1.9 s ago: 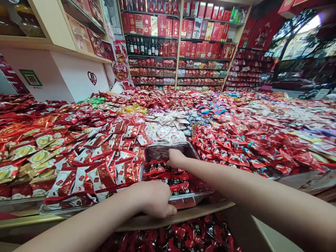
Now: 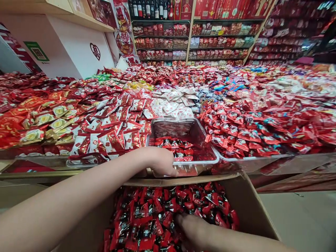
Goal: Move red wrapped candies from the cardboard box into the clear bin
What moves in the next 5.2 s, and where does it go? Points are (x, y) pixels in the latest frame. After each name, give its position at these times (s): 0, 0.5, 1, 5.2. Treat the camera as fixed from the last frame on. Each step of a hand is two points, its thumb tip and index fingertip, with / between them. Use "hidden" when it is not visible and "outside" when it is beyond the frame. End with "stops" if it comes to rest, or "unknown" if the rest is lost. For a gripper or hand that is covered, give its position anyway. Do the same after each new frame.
right hand: outside/(179, 226) (183, 236)/(182, 235) (197, 138)/(196, 140) outside/(174, 239)

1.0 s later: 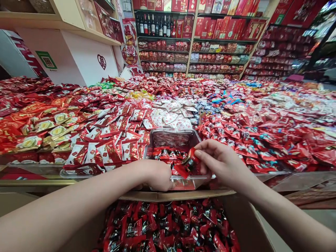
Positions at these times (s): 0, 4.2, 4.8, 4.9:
right hand: (196, 153)/(195, 155) outside (167, 222)/(174, 225) (166, 221)/(172, 227)

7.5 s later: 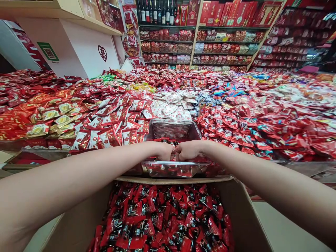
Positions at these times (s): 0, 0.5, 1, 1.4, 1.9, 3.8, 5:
right hand: (182, 163)/(173, 165) (173, 170)/(170, 170) (178, 166)/(172, 165) (177, 173)/(171, 170) unknown

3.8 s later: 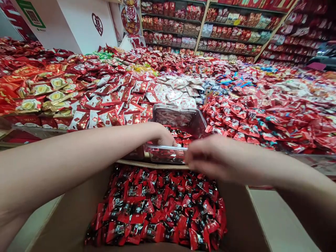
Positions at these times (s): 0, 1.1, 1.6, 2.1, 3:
red and black wrapped candy: hidden (184, 172) (184, 131) (172, 132) (177, 142)
left hand: (166, 158)/(178, 159) (167, 167)/(176, 165) (168, 166)/(175, 164) (178, 157)/(176, 158) (165, 162)/(176, 165)
right hand: (190, 166)/(186, 171) (191, 161)/(192, 157) (191, 124)/(186, 124) (173, 131)/(172, 133) (181, 143)/(178, 144)

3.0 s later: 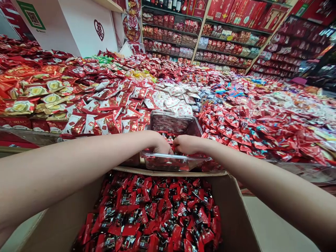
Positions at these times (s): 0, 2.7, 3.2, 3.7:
left hand: (161, 169)/(172, 172) (172, 166)/(182, 165) (172, 170)/(186, 174) unknown
right hand: (178, 150)/(175, 151) (188, 162)/(186, 161) (192, 199)/(189, 196) (185, 193)/(182, 195)

